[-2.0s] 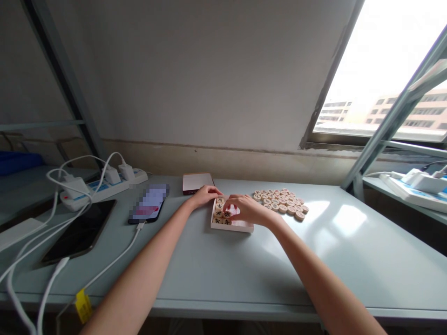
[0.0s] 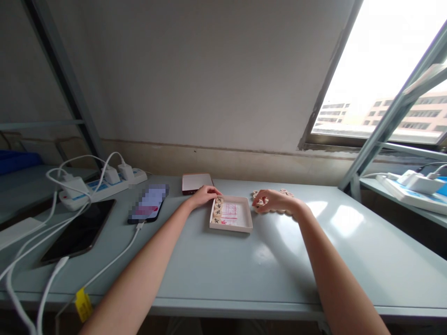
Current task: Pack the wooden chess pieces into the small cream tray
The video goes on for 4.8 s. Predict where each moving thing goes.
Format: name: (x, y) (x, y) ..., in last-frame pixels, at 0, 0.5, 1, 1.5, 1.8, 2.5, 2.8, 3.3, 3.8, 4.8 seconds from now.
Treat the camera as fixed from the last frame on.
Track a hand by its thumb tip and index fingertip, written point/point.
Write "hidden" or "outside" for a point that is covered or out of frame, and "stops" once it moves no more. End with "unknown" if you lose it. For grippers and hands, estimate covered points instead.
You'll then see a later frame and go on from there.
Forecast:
small cream tray: (231, 214) (230, 220) (229, 220) (228, 221) (229, 221) (226, 224) (226, 224) (225, 226) (226, 224) (225, 228)
round wooden chess piece: (218, 207) (218, 207) (218, 207) (218, 207) (218, 207) (239, 195) hidden hidden hidden hidden
round wooden chess piece: (217, 220) (217, 220) (217, 220) (217, 220) (217, 220) (217, 220) (217, 220) (217, 220) (217, 220) (240, 204)
right hand: (260, 210)/(255, 206) (222, 208)/(217, 202) (220, 208)/(217, 202) (249, 194)/(251, 192) (239, 195)/(236, 191) (240, 197)/(241, 195) (248, 197)/(247, 194) (217, 225)/(211, 217) (248, 202)/(248, 199) (243, 209)/(239, 205)

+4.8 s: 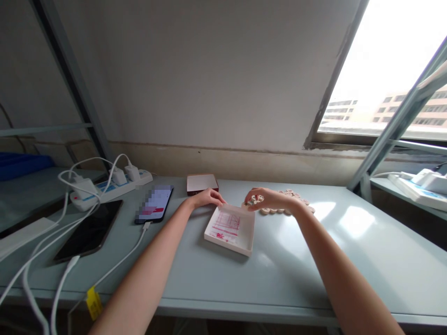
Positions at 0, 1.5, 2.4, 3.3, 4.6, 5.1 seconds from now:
folded red-printed chessboard sheet: (228, 227) (228, 227) (216, 240) (276, 273) (229, 226) (241, 237)
left hand: (222, 206)/(225, 205) (222, 206)/(225, 206) (224, 207)/(225, 206) (225, 189)/(226, 195) (229, 215)/(235, 205) (228, 209)/(231, 205)
right hand: (248, 209)/(244, 206) (257, 211)/(253, 208) (233, 226)/(234, 224) (278, 247)/(282, 250) (260, 203)/(258, 201) (259, 207)/(258, 204)

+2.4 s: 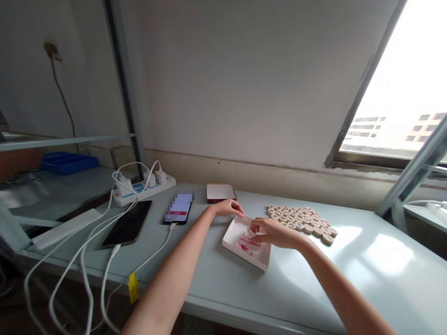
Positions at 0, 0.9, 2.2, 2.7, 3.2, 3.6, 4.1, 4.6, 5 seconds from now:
small cream tray: (247, 243) (251, 233) (251, 234) (253, 237) (258, 246) (259, 246) (257, 249) (258, 249) (261, 247)
folded red-printed chessboard sheet: (248, 243) (303, 283) (255, 233) (269, 244) stops
round wooden chess piece: hidden hidden (280, 223) (285, 226) (256, 222) (254, 223) (256, 223) (252, 224) (250, 224)
round wooden chess piece: hidden hidden hidden hidden hidden (287, 228) (268, 230) (261, 227) (257, 228)
left hand: (244, 217)/(244, 216) (245, 199)/(245, 205) (248, 225)/(254, 216) (248, 220)/(250, 216) (253, 216)/(261, 220) (256, 230)/(262, 223) (262, 233)/(263, 224) (257, 222)/(259, 219) (258, 228)/(260, 218)
right hand: (254, 236)/(255, 234) (300, 264)/(304, 268) (280, 217)/(277, 215) (279, 221)/(278, 218) (257, 221)/(256, 216) (288, 228)/(283, 225) (268, 235)/(261, 229) (264, 229)/(256, 226) (269, 237)/(266, 236)

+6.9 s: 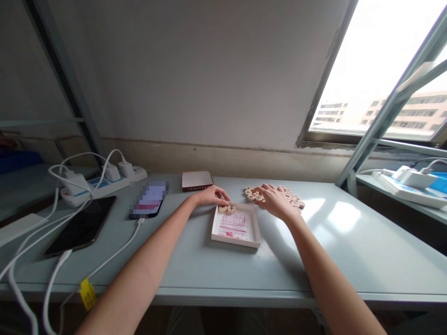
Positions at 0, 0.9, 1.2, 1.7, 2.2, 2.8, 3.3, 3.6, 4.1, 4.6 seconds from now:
small cream tray: (236, 225) (233, 222) (233, 223) (233, 223) (234, 222) (238, 220) stops
round wooden chess piece: hidden (248, 195) (237, 207) stops
round wooden chess piece: hidden hidden hidden hidden (266, 203) (248, 206) stops
round wooden chess piece: hidden hidden hidden hidden hidden hidden hidden (259, 199) (230, 204) (223, 211)
right hand: (256, 200)/(254, 194) (248, 197)/(249, 195) (241, 208)/(238, 207) (246, 203)/(241, 199) (264, 203)/(264, 202) (249, 206)/(249, 202) (260, 200)/(260, 197) (257, 200)/(259, 198) (235, 207)/(233, 202) (251, 194)/(247, 191)

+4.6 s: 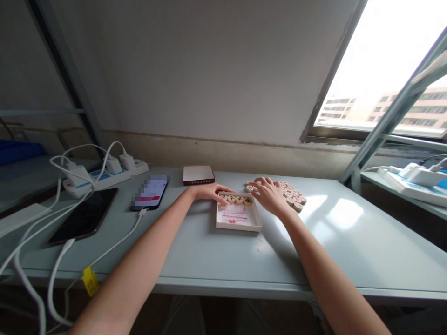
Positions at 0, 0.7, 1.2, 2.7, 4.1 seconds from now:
round wooden chess piece: hidden (251, 190) (243, 191) (229, 206) (230, 205)
round wooden chess piece: hidden hidden hidden (248, 191) (238, 205)
left hand: (228, 205)/(237, 194) (229, 206)/(238, 195) (227, 205)/(236, 194) (232, 204)/(235, 197) (233, 197)/(235, 196)
right hand: (252, 189)/(248, 186) (252, 193)/(249, 191) (244, 193)/(241, 189) (250, 196)/(247, 194) (266, 196)/(267, 196)

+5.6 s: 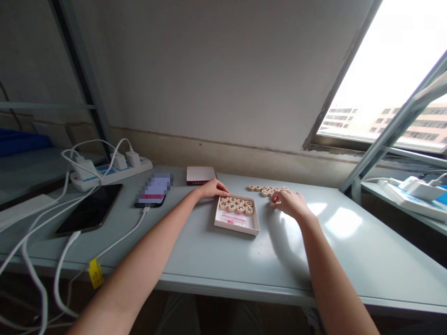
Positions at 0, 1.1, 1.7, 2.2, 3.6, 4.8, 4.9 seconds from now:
round wooden chess piece: hidden hidden (259, 199) (233, 214) (227, 214) stops
round wooden chess piece: hidden hidden hidden hidden (267, 198) (244, 215) (244, 215)
left hand: (229, 197)/(230, 196) (229, 196)/(228, 196) (232, 205)/(236, 195) (231, 210)/(237, 195) (235, 212)/(239, 197) (234, 196)/(236, 196) (233, 195)/(233, 196)
right hand: (275, 203)/(272, 203) (263, 194)/(261, 192) (260, 198)/(262, 198) (237, 217)/(236, 213) (266, 199)/(267, 199) (274, 198)/(272, 194) (274, 198)/(273, 196)

